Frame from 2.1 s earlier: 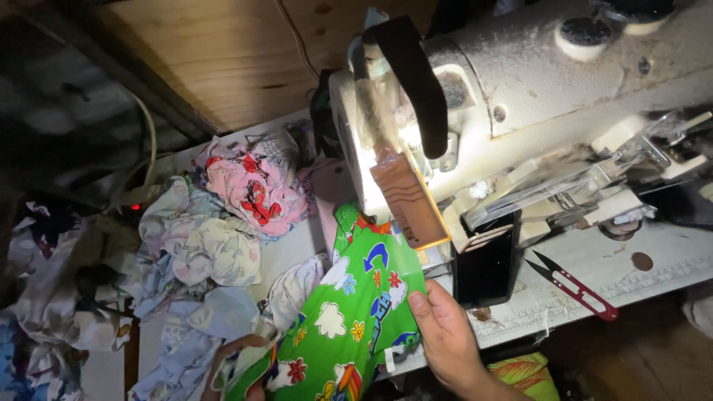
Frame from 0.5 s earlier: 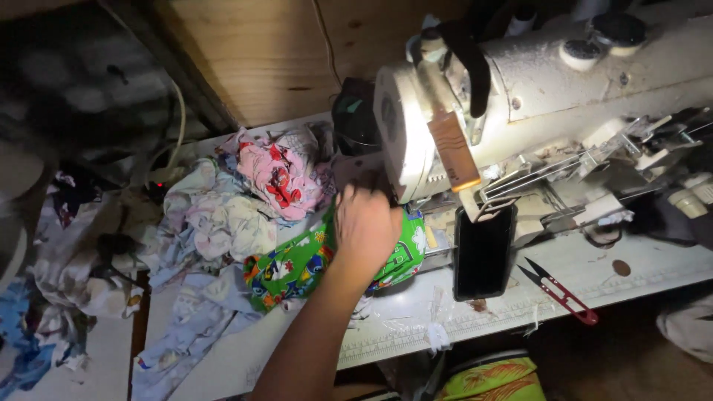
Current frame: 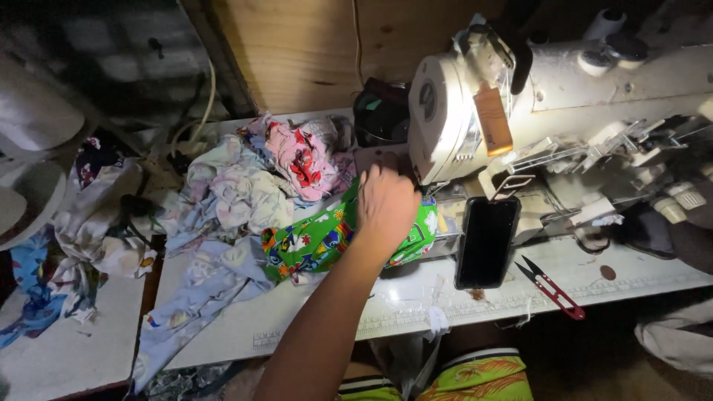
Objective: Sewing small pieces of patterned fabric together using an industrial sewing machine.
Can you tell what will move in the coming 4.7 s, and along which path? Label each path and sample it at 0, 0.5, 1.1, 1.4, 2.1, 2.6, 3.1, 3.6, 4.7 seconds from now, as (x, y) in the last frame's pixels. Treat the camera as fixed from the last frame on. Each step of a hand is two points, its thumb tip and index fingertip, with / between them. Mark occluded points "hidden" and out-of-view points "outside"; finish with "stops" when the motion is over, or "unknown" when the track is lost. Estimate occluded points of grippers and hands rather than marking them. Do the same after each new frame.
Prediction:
green cartoon-print fabric piece: (329, 236) (329, 230) (347, 260) (349, 257) (320, 247) (325, 261) (317, 270) (313, 272) (312, 277)
red thread snips: (551, 288) (551, 288) (567, 286) (462, 246) (439, 281) (472, 298) (455, 326) (461, 333) (432, 318)
left hand: (418, 194)/(404, 196) (399, 178)/(393, 172) (377, 218)/(371, 205) (385, 237)/(379, 218) (391, 268)/(398, 266) (409, 319)/(435, 308) (407, 336)/(436, 315) (412, 347)/(433, 319) (368, 303)/(364, 264)

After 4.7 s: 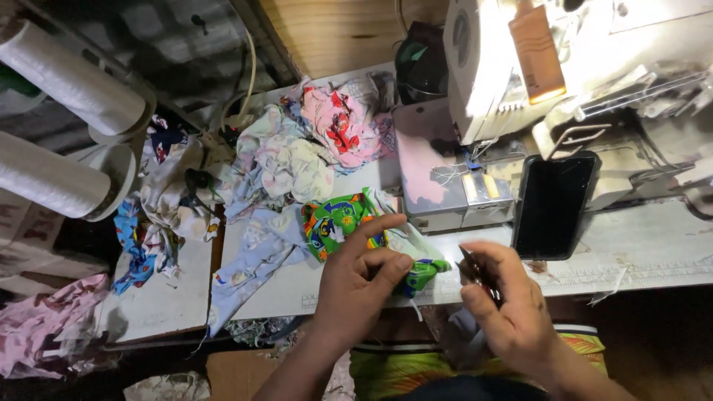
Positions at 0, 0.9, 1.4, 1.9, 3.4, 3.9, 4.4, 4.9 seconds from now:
green cartoon-print fabric piece: (354, 232) (356, 231) (365, 239) (379, 254) (462, 398) outside (373, 246) (428, 237)
red thread snips: (479, 275) (459, 268) (462, 279) (650, 220) (669, 221) stops
left hand: (406, 257)/(403, 218) (373, 253)/(366, 220) (334, 257)/(335, 251) (296, 226)/(294, 227) outside outside (385, 140)/(363, 144) (452, 152)/(452, 124)
right hand: (462, 290)/(467, 247) (418, 270)/(427, 250) (433, 278)/(433, 278) (641, 226)/(641, 206) outside outside (434, 278)/(434, 279) (496, 266)/(490, 263)

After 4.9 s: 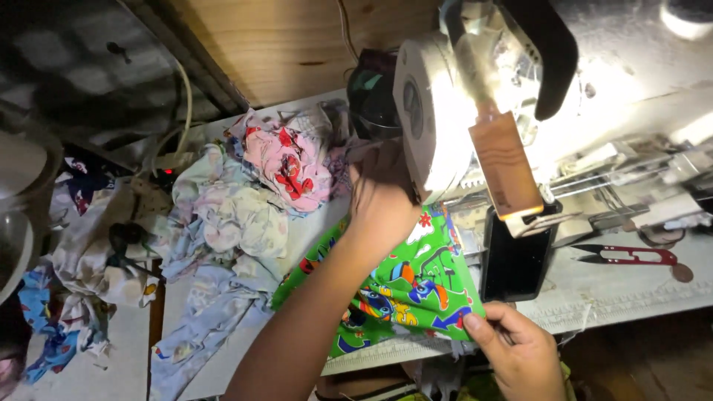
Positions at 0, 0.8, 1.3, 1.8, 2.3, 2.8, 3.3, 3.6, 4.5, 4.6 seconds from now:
green cartoon-print fabric piece: (396, 284) (401, 268) (395, 259) (399, 260) (380, 301) (376, 293) (376, 289) (391, 296) (379, 291) (371, 296)
left hand: (413, 199)/(410, 169) (423, 177)/(413, 119) (400, 146)/(398, 111) (368, 315)/(351, 248) outside/(315, 310) (304, 373)/(288, 297) (314, 325)/(311, 332) (322, 347)/(328, 321) unknown
right hand: (468, 322)/(461, 316) (459, 304)/(453, 295) (449, 299)/(442, 283) (459, 287)/(445, 285) (464, 360)/(457, 341) (456, 337)/(453, 317) (446, 292)/(443, 281) (444, 285)/(437, 278) (465, 317)/(455, 310) (463, 338)/(454, 321)

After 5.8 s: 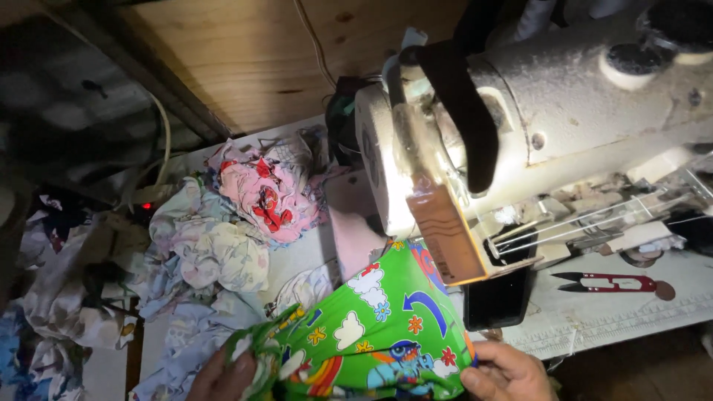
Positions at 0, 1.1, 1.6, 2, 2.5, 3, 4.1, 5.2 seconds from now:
green cartoon-print fabric piece: (362, 332) (350, 286) (307, 299) (354, 274) (303, 278) (313, 301) (288, 351) (303, 349)
red thread snips: (609, 283) (609, 283) (609, 283) (609, 283) (605, 273) (402, 284) (424, 359) (437, 389)
left hand: (262, 390)/(245, 355) (261, 319)/(258, 325) (391, 243)/(382, 243) (369, 213)/(368, 222) (361, 257)/(342, 242) (334, 297)/(328, 321) (377, 349)/(377, 342) (381, 372)/(365, 359)
right hand: (463, 379)/(456, 353) (427, 286)/(431, 321) (663, 333)/(643, 331) outside (623, 286)/(607, 275) (398, 292)/(405, 268) (381, 376)/(392, 327) (404, 375)/(400, 380)

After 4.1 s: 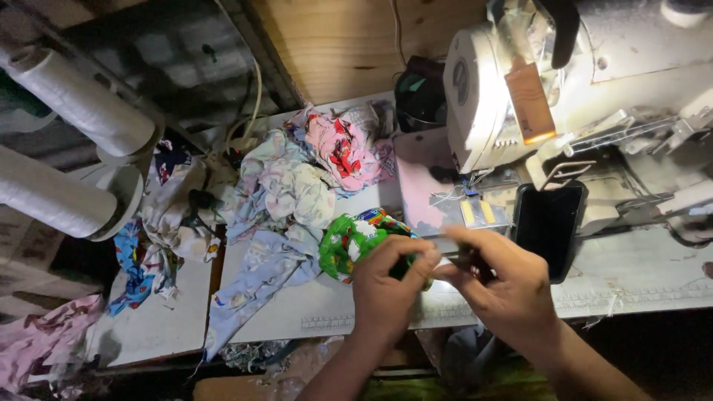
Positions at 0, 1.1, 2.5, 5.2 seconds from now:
green cartoon-print fabric piece: (362, 245) (371, 250) (398, 250) hidden
red thread snips: (474, 261) (480, 289) (502, 267) hidden
left hand: (433, 254)/(432, 250) (433, 278)/(419, 268) (409, 245)/(413, 238) (324, 222)/(325, 223)
right hand: (436, 270)/(448, 234) (454, 275)/(450, 279) (473, 269)/(464, 279) (638, 335)/(633, 317)

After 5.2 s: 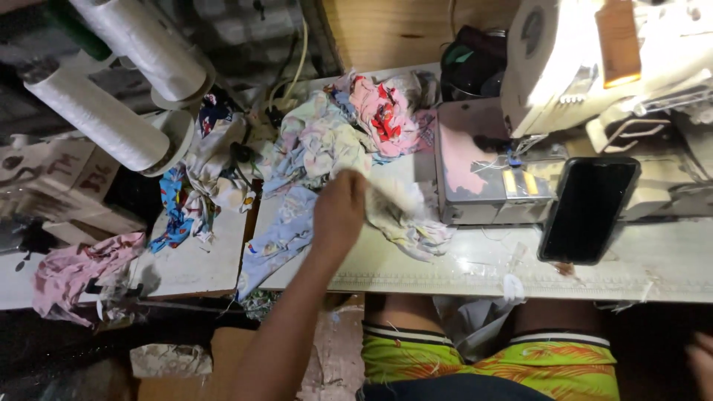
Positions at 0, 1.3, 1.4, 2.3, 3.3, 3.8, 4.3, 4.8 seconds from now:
pale dinosaur-print fabric piece: (399, 217) (383, 243) (381, 242) (390, 217) (397, 220) (395, 224) (383, 225) (385, 230)
left hand: (362, 185)/(362, 187) (376, 269)/(372, 269) (376, 271)/(374, 274) (502, 274)/(503, 256) (524, 260)/(523, 263) (516, 281)/(516, 279) (517, 298)/(521, 291) (443, 287)/(445, 297)
right hand: (667, 333)/(664, 316) (447, 265)/(441, 256) (432, 277)/(435, 272) (505, 270)/(506, 267) (539, 299)/(533, 300) (634, 270)/(645, 262) (519, 315)/(508, 297) (503, 292)/(492, 308)

